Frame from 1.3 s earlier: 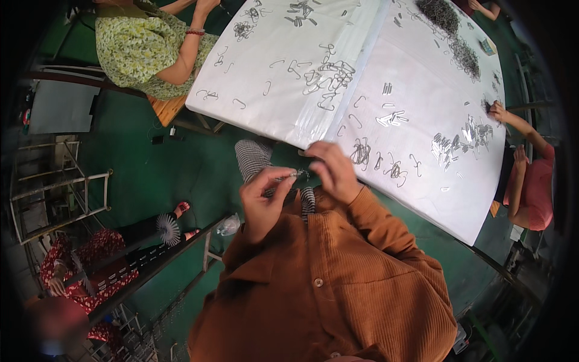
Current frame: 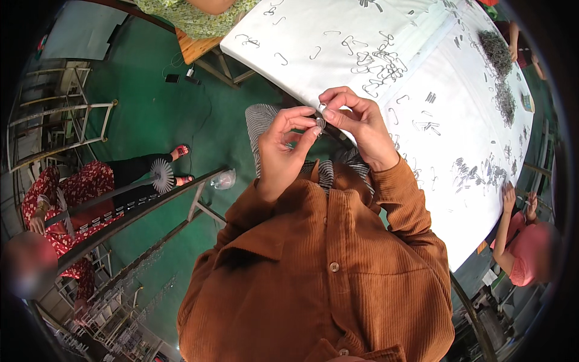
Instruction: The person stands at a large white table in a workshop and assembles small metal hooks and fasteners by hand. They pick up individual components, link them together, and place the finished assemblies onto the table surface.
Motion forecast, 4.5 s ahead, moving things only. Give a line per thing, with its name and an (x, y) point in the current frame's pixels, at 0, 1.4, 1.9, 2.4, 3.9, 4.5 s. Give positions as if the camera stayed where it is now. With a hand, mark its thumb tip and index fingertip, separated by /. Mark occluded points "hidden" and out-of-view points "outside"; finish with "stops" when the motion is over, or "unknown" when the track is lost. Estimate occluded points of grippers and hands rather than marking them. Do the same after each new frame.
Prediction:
small metal hook-and-clip assembly: (320, 123) (314, 122) hidden hidden (337, 148) (334, 146)
left hand: (317, 129)/(311, 110) (314, 132)/(310, 110) (392, 100)/(399, 100) (418, 109)/(422, 110) (326, 151)/(330, 143) (330, 147)/(334, 142)
right hand: (325, 114)/(327, 115) (324, 128)/(327, 126) (346, 155)/(350, 154) (353, 157)/(357, 157) (345, 151)/(349, 145) (362, 45)/(363, 43)

